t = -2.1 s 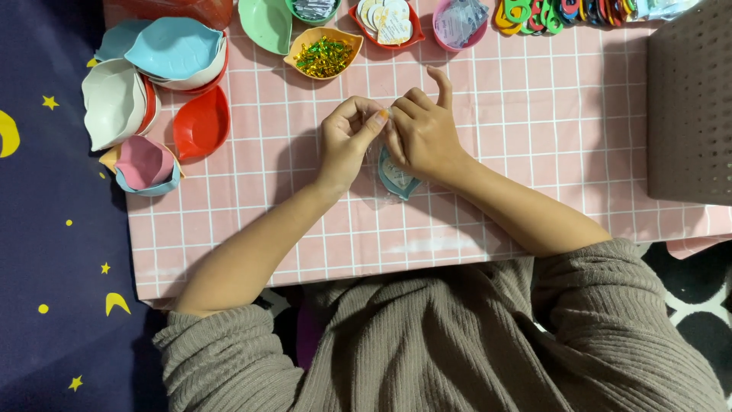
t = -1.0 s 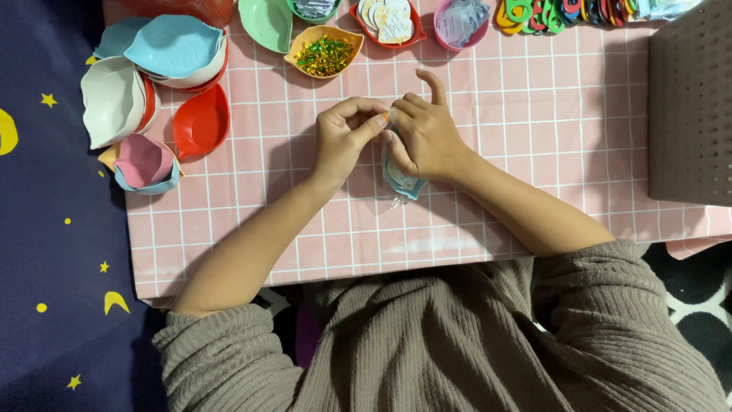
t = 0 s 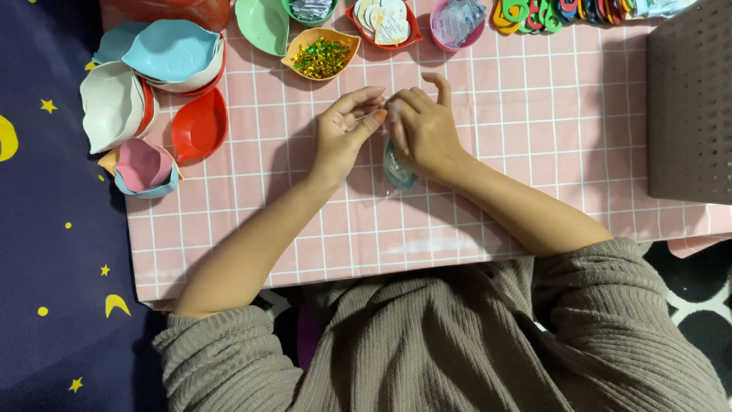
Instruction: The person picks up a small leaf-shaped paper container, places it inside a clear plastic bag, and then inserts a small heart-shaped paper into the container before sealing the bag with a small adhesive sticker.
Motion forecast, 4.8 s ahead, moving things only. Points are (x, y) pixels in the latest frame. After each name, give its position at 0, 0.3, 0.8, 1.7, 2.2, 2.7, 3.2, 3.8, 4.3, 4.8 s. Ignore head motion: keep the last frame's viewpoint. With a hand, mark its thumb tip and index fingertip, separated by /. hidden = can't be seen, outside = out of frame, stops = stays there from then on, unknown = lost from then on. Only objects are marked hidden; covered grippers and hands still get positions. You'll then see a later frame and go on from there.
clear bag with blue leaf dish and heart card: (398, 167) (399, 163) (404, 176) (400, 178) (381, 185) (337, 173) (339, 171) (336, 139) (338, 142) (335, 136)
gold twist tie: hidden hidden hidden hidden hidden hidden hidden (336, 66) (318, 96) (313, 95)
left hand: (383, 113)/(379, 88) (393, 121)/(398, 101) (392, 134)/(406, 125) (392, 142)/(398, 129) (374, 151)/(381, 152) (319, 142)/(328, 137) (322, 137)/(329, 136) (313, 114)/(311, 103) (318, 109)/(317, 103) (316, 102)/(307, 84)
right hand: (394, 113)/(390, 119) (400, 109)/(371, 86) (389, 118)/(362, 107) (384, 132)/(390, 129) (395, 97)/(393, 103) (342, 42)/(341, 44) (325, 32)/(317, 41) (337, 58)/(338, 61) (316, 94)/(319, 91) (312, 96)/(310, 93)

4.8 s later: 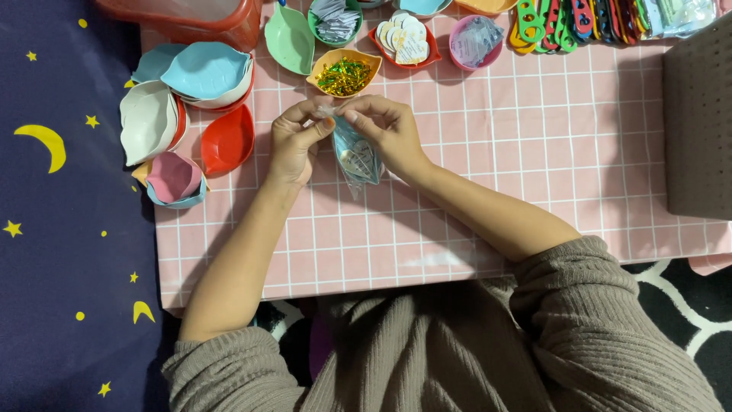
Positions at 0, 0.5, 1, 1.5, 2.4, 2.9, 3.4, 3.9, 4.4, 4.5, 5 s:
clear bag with blue leaf dish and heart card: (356, 152) (356, 164) (359, 173) (352, 163) (364, 159) (362, 159) (374, 167) (368, 151) (366, 159) (365, 164) (359, 170)
gold twist tie: (337, 113) (339, 124) (344, 138) (344, 125) (349, 119) hidden hidden hidden hidden hidden hidden
left hand: (338, 120)/(330, 102) (341, 128)/(333, 101) (352, 137)/(342, 109) (349, 130)/(335, 104) (353, 130)/(321, 104) (352, 133)/(324, 119) (370, 147)/(357, 124) (361, 136)/(338, 106) (358, 128)/(354, 116) (358, 124)/(354, 120) (362, 129)/(355, 130)
right hand: (337, 114)/(334, 111) (336, 132)/(336, 115) (341, 144)/(332, 124) (340, 127)/(339, 115) (343, 112)/(346, 102) (350, 110)/(347, 101) (356, 112)/(348, 106) (344, 105)/(347, 92) (346, 113)/(347, 108) (340, 121)/(340, 110) (352, 111)/(340, 91)

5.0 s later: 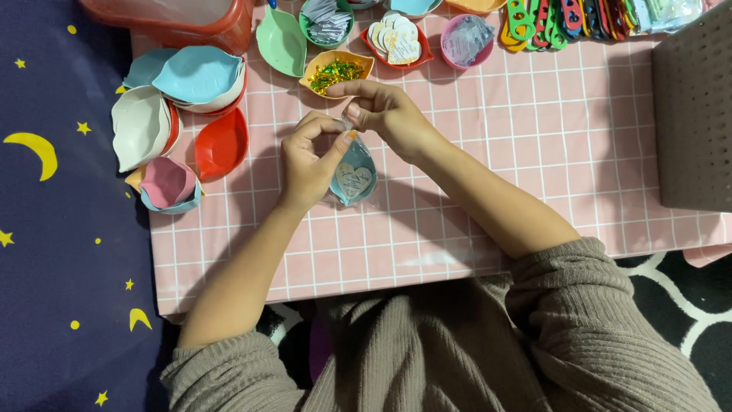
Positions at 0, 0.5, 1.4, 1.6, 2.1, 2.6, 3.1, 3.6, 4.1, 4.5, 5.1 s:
clear bag with blue leaf dish and heart card: (352, 172) (345, 164) (341, 159) (341, 159) (338, 161) (333, 167) (332, 166) (334, 162) (333, 155) (334, 157) (331, 167)
left hand: (354, 131)/(347, 131) (328, 116)/(329, 119) (330, 119)/(324, 112) (331, 119)/(325, 109) (327, 115)/(319, 98) (335, 119)/(326, 99) (331, 115)/(318, 105) (340, 121)/(335, 111) (331, 116)/(325, 106) (333, 117)/(333, 112) (331, 126)/(309, 100)
right hand: (344, 112)/(332, 93) (342, 111)/(329, 92) (339, 126)/(338, 87) (340, 126)/(340, 88) (335, 126)/(336, 85) (334, 132)/(334, 91) (334, 127)/(333, 97) (336, 121)/(340, 95) (337, 114)/(340, 90) (335, 122)/(340, 93) (332, 129)/(326, 117)

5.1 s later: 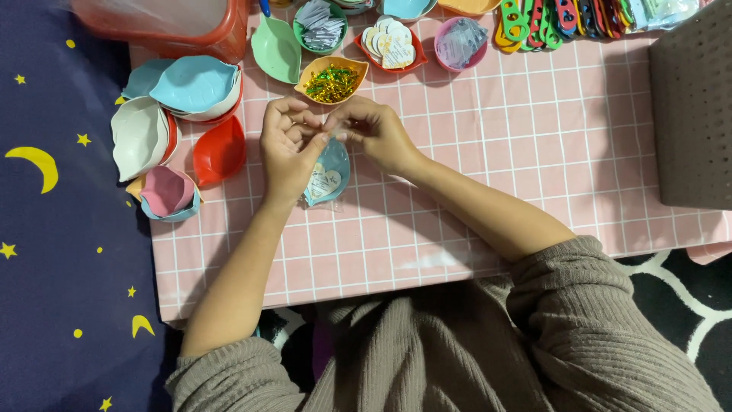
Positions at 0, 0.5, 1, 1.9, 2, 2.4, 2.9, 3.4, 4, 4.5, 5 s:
left hand: (326, 131)/(304, 106) (327, 129)/(327, 122) (331, 129)/(328, 119) (330, 131)/(329, 124) (330, 131)/(331, 125) (331, 133)/(329, 129) (326, 134)/(310, 120) (326, 135)/(316, 127) (325, 134)/(320, 120) (329, 134)/(333, 133) (330, 137)/(335, 144)
right hand: (327, 134)/(321, 122) (329, 129)/(329, 120) (331, 124)/(336, 115) (334, 127)/(345, 135) (334, 128)/(349, 136) (333, 128)/(330, 113) (332, 130)/(338, 134) (341, 130)/(336, 129) (329, 125)/(328, 120) (335, 123)/(335, 122) (336, 128)/(336, 124)

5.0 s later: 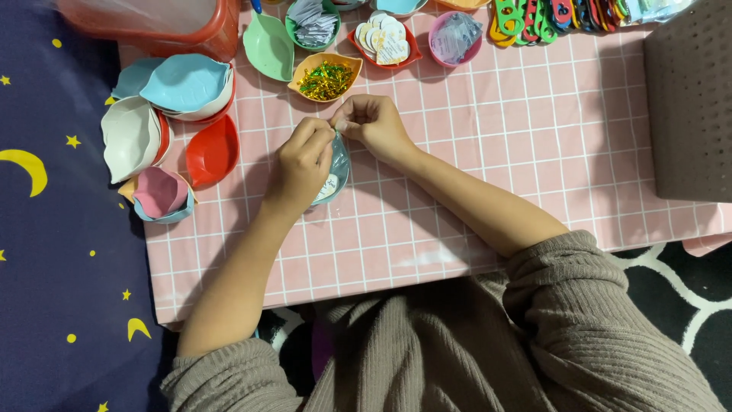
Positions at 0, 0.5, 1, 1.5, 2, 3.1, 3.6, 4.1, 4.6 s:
left hand: (326, 134)/(330, 142) (323, 129)/(326, 126) (327, 128)/(325, 132) (329, 132)/(328, 134) (322, 127)/(320, 121) (315, 124)/(321, 122) (332, 136)/(330, 130) (336, 136)/(339, 131) (340, 140)/(340, 139)
right hand: (331, 126)/(331, 122) (327, 120)/(324, 117) (330, 115)/(326, 113) (330, 114)/(325, 114) (326, 110)/(321, 109) (327, 114)/(325, 116) (326, 125)/(329, 128) (331, 127)/(329, 125) (339, 128)/(337, 127)

